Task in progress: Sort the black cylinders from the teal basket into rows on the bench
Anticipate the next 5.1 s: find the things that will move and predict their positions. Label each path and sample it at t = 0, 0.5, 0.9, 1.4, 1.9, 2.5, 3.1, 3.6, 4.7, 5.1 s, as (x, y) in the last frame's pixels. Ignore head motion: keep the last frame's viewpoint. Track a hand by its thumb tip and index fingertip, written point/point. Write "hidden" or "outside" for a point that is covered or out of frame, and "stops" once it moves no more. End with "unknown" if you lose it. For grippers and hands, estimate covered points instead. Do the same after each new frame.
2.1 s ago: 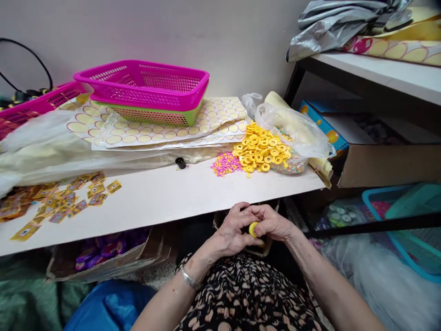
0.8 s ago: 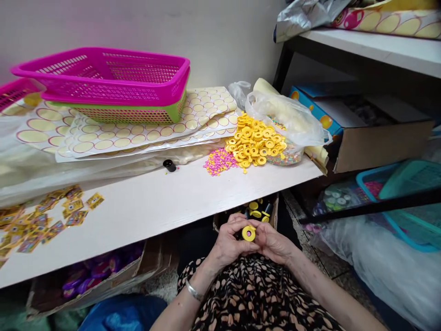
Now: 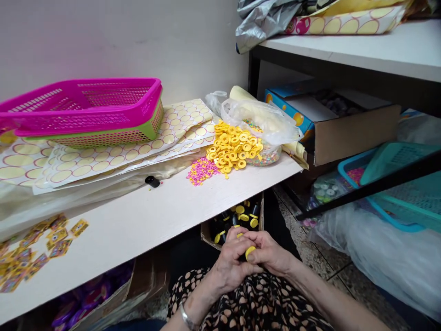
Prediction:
black cylinder with yellow cap: (251, 253) (250, 236) hidden hidden hidden hidden hidden hidden hidden hidden
black plastic cylinder: (152, 182) (152, 182) (148, 183) (174, 198) (201, 201) stops
left hand: (266, 271)/(260, 255) (255, 263)/(246, 226) (155, 185)/(146, 183) (179, 201)/(177, 194) (206, 206)/(199, 194) stops
right hand: (246, 259)/(237, 247) (247, 243)/(241, 227) (245, 215)/(244, 209) (235, 208)/(230, 204) (220, 179)/(219, 181) (200, 184)/(202, 190) (204, 184)/(204, 186) (204, 182)/(202, 183) (223, 186)/(222, 190) (224, 186)/(225, 191)

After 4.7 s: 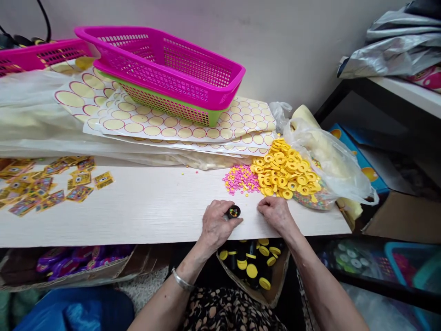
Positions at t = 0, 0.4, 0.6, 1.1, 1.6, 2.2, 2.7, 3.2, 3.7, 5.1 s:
yellow plastic ring cap: hidden hidden hidden hidden hidden hidden hidden hidden (277, 199) (239, 211)
left hand: (239, 220)/(235, 206) (239, 220)/(235, 206) (240, 220)/(235, 206) (243, 220)/(237, 212) (236, 218)/(236, 215) (238, 218)/(237, 214) (235, 216)/(237, 214) (238, 219)/(235, 208) (239, 220)/(236, 206) (233, 205)/(235, 208)
right hand: (261, 206)/(257, 209) (262, 207)/(260, 213) (262, 205)/(259, 210) (251, 208)/(246, 211) (239, 211)/(235, 216) (241, 210)/(234, 215) (236, 212)/(231, 217) (267, 197)/(264, 195) (278, 197)/(275, 202) (236, 217)/(237, 212)

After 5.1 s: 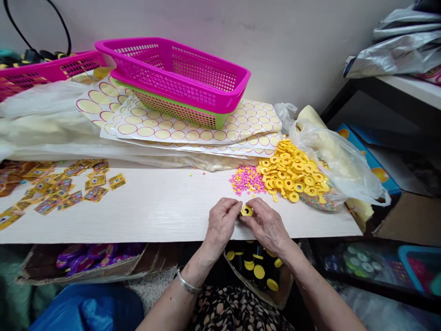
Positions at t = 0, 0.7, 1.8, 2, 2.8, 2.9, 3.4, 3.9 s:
black plastic cylinder: (245, 213) (246, 214) (244, 215) (243, 216) (263, 226) (269, 235) (304, 322) (315, 323)
yellow plastic ring cap: (247, 211) (247, 215) (246, 213) (244, 215) (265, 223) (271, 232) (307, 316) (317, 318)
left hand: (241, 205)/(243, 208) (245, 207)/(246, 211) (249, 202)/(242, 212) (250, 202)/(242, 211) (270, 231)/(261, 217) (275, 240)/(271, 228) outside/(317, 306) outside/(330, 313)
right hand: (244, 217)/(245, 212) (246, 208)/(245, 211) (246, 202)/(246, 210) (246, 201)/(246, 209) (280, 219)/(274, 222) (290, 232)/(281, 233) outside/(303, 298) outside/(299, 298)

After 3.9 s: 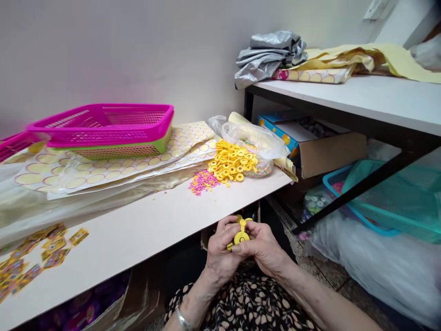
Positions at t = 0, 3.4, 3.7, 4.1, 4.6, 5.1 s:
black plastic cylinder: (241, 242) (196, 268) (207, 271) (205, 260) (204, 249) (245, 227)
yellow plastic ring cap: (242, 238) (200, 275) (211, 276) (209, 264) (207, 253) (245, 225)
left hand: (253, 248)/(249, 231) (208, 283)/(197, 258) (216, 292)/(206, 262) unknown
right hand: (232, 253)/(232, 234) (194, 289)/(192, 259) (187, 286)/(187, 272) unknown

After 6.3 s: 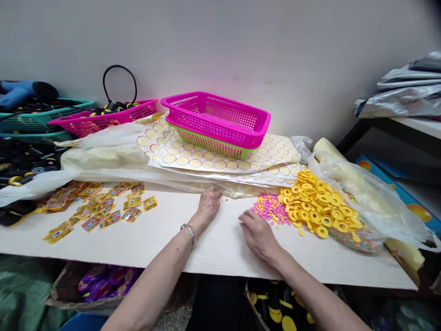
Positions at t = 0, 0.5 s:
right hand: (246, 224)/(239, 227) (236, 215)/(236, 208)

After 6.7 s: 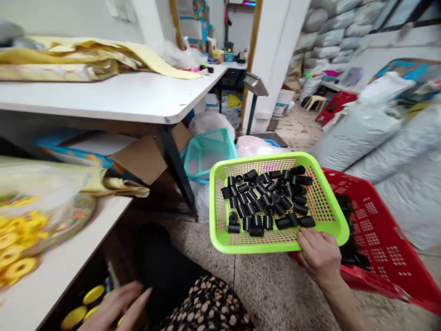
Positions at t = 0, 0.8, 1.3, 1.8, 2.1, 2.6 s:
green basket of black cylinders: (274, 202) outside outside outside outside outside

